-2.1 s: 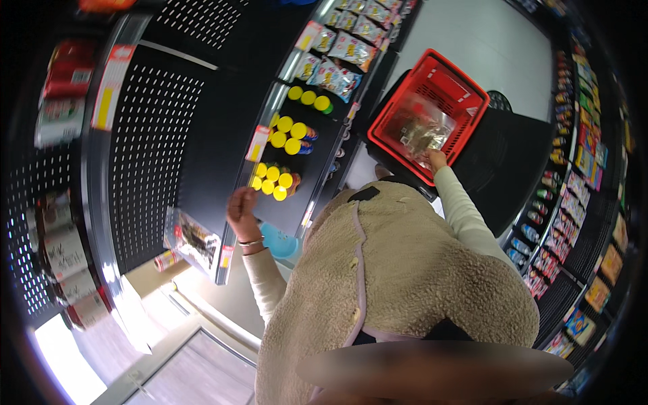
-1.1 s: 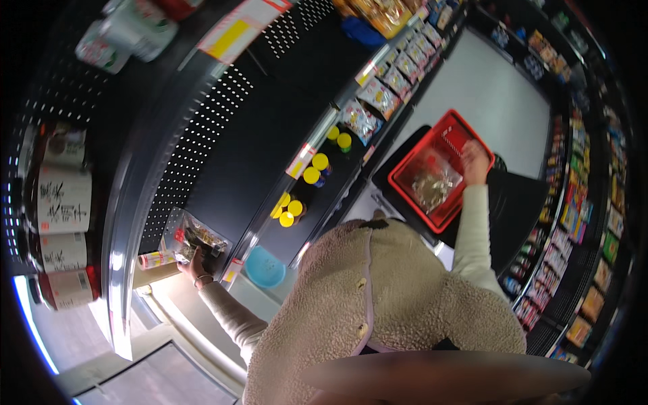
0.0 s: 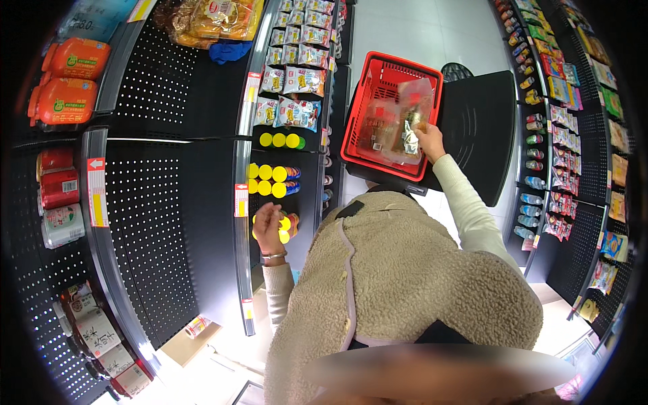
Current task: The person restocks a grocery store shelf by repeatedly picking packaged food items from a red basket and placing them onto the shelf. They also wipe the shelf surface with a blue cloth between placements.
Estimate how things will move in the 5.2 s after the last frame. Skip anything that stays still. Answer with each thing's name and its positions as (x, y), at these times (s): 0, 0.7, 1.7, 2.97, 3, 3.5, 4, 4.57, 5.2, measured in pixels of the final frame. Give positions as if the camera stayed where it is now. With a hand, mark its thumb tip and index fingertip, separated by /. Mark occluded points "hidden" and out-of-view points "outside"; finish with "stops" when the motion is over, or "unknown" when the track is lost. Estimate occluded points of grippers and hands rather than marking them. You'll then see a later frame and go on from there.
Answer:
clear snack packet with red logo: (412, 119) (397, 131) (389, 141) stops
blue cloth: (230, 52) (230, 52) (230, 52) (226, 56) (225, 58) (215, 79) (202, 133) (194, 192) (200, 287)
left hand: (277, 211)/(273, 203) (313, 228)/(311, 231) (334, 263)/(333, 264) (341, 266)/(340, 266) (342, 267)/(342, 267) (340, 268)/(338, 269) (340, 280)/(340, 279) (349, 275)/(350, 276) (369, 284)/(372, 282)
right hand: (412, 129)/(412, 128) (419, 139)/(418, 134) (363, 80)/(373, 68) (240, 63)/(230, 58) (236, 65)/(227, 61) (219, 72)/(206, 60) (216, 90)/(207, 80) (199, 197)/(189, 186) (214, 290)/(198, 285)

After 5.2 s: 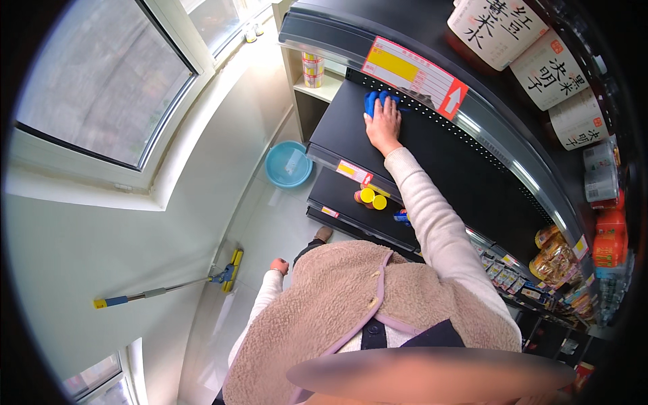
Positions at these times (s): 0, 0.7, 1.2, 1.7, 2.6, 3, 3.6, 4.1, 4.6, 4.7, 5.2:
blue cloth: (380, 102) (355, 137) (483, 196) (523, 229) (466, 157) (403, 124) (327, 126) (454, 148) (518, 208) (522, 210) (525, 218)
left hand: (287, 263)/(287, 264) (286, 244)/(286, 246) (304, 243)/(300, 241) (310, 243)/(308, 238) (301, 248)/(297, 246) (286, 249)/(284, 249) (281, 247)/(278, 246) (288, 239)/(284, 235) (303, 245)/(298, 241) (304, 247)/(299, 242) (307, 248)/(303, 244)
right hand: (366, 115)/(380, 99) (354, 156)/(356, 135) (476, 207)/(488, 198) (518, 233)/(527, 232) (456, 165)/(468, 156) (393, 137)/(405, 120) (325, 147)/(326, 127) (446, 159)/(456, 148) (512, 212)/(521, 209) (516, 216)/(524, 213) (519, 225)/(527, 223)

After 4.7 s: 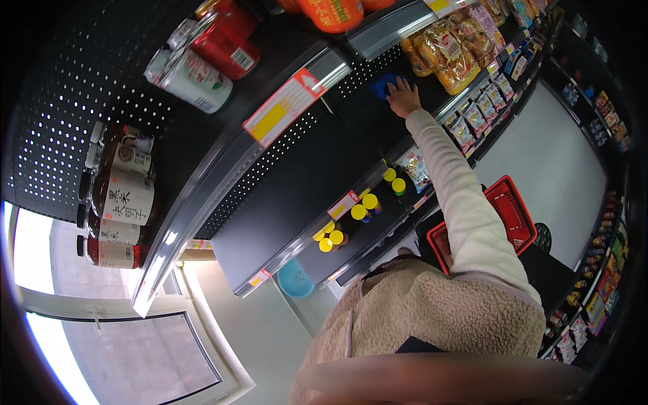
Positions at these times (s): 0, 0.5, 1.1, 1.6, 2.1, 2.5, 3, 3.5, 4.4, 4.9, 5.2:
blue cloth: (386, 86) (394, 84) (408, 102) (353, 143) (257, 253) (233, 257) (257, 208) (337, 124) (400, 95) (419, 72) (421, 92)
left hand: (338, 317)/(335, 317) (339, 317)/(337, 316) (338, 309)/(336, 308) (340, 311)/(339, 311) (343, 323)/(345, 322) (341, 327)/(344, 327) (325, 318)/(327, 318) (325, 312)/(327, 313) (329, 309)/(330, 309) (324, 300)/(325, 300) (325, 287)/(326, 286)
right hand: (388, 98)/(389, 84) (400, 94)/(402, 81) (407, 116)/(410, 101) (349, 162)/(347, 147) (266, 270)/(252, 260) (239, 264)/(230, 257) (265, 210)/(258, 200) (339, 128)/(335, 116) (410, 102)/(403, 90) (432, 89)/(432, 70) (453, 148)/(477, 127)

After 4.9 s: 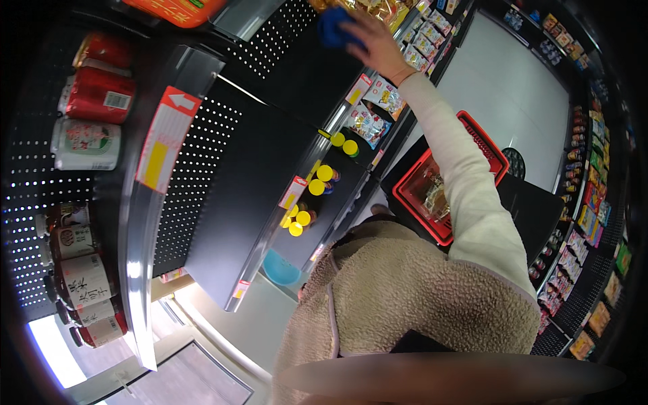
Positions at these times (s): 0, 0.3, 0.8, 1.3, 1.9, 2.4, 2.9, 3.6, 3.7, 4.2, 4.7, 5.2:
clear snack packet with red logo: (433, 196) (433, 196) (433, 196) (443, 194) (443, 187) (446, 184) (324, 194) (207, 247) (212, 246) (221, 250) (221, 252) (214, 255)
blue cloth: (337, 28) (345, 49) stops
left hand: (313, 284)/(314, 282) (310, 270)/(310, 269) (301, 269)/(302, 268) (297, 282)/(297, 281) (321, 279)/(321, 277) (330, 256)/(330, 250) (300, 216)/(309, 202) (196, 262)/(194, 256) (201, 259)/(200, 254) (221, 257)/(200, 257) (228, 250)/(212, 244) (226, 243)/(205, 240)
right hand: (355, 43)/(349, 23) (395, 100)/(417, 71) (532, 119)/(569, 110) (441, 208)/(440, 209) (439, 196)/(437, 196) (447, 182)/(447, 182) (355, 206)/(354, 205) (236, 246)/(235, 244) (240, 249)/(237, 245) (246, 251)/(225, 237) (254, 258)/(232, 249) (358, 202)/(349, 186)

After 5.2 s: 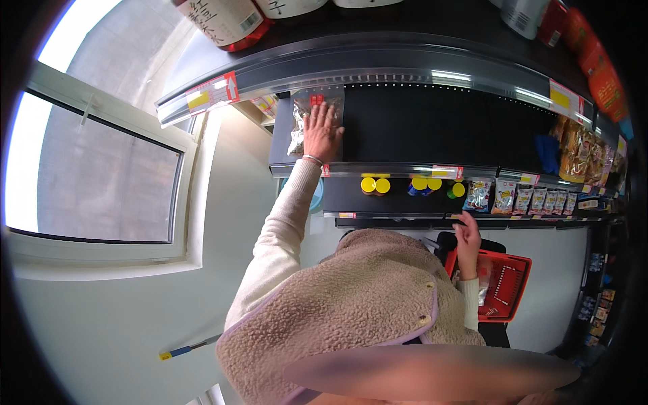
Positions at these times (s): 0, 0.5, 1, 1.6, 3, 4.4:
clear snack packet with red logo: (483, 278) (475, 282) (470, 284) (475, 285) (341, 123) (341, 125)
left hand: (342, 130)/(332, 107) (342, 131)/(334, 111) (404, 201)/(418, 186) (410, 215)/(425, 203) (334, 109)/(330, 106) (355, 139)/(348, 111)
right hand: (456, 227)/(463, 213) (465, 279)/(471, 277) (458, 285)/(460, 282) (475, 280)/(475, 280) (367, 139)/(368, 137) (370, 149)/(370, 129)

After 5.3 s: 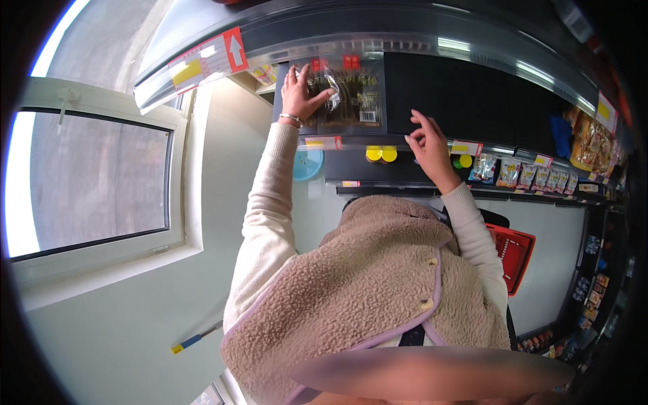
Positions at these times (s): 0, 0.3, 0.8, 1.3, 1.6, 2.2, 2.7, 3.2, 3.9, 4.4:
clear snack packet with red logo: (312, 99) (315, 93) (311, 84) stops
clear snack packet with red logo: hidden (489, 250) (489, 250) (481, 260) (473, 256) (484, 254) (526, 201) (419, 93) (375, 91) (375, 91)
left hand: (335, 93)/(309, 64) (345, 95)/(327, 68) (339, 95)/(321, 66) (319, 80)/(309, 59) (311, 77)/(291, 58) (334, 109)/(334, 89) (473, 201)/(475, 169) (395, 112)/(390, 99) (359, 95)/(349, 84) (388, 116)/(384, 90)
right hand: (409, 138)/(412, 112) (420, 154)/(422, 132) (459, 198)/(468, 184) (463, 263)/(466, 263) (458, 258)/(458, 259) (474, 248)/(476, 247) (524, 223)/(523, 219) (442, 135)/(441, 131) (409, 118)/(412, 107) (411, 120)/(415, 98)

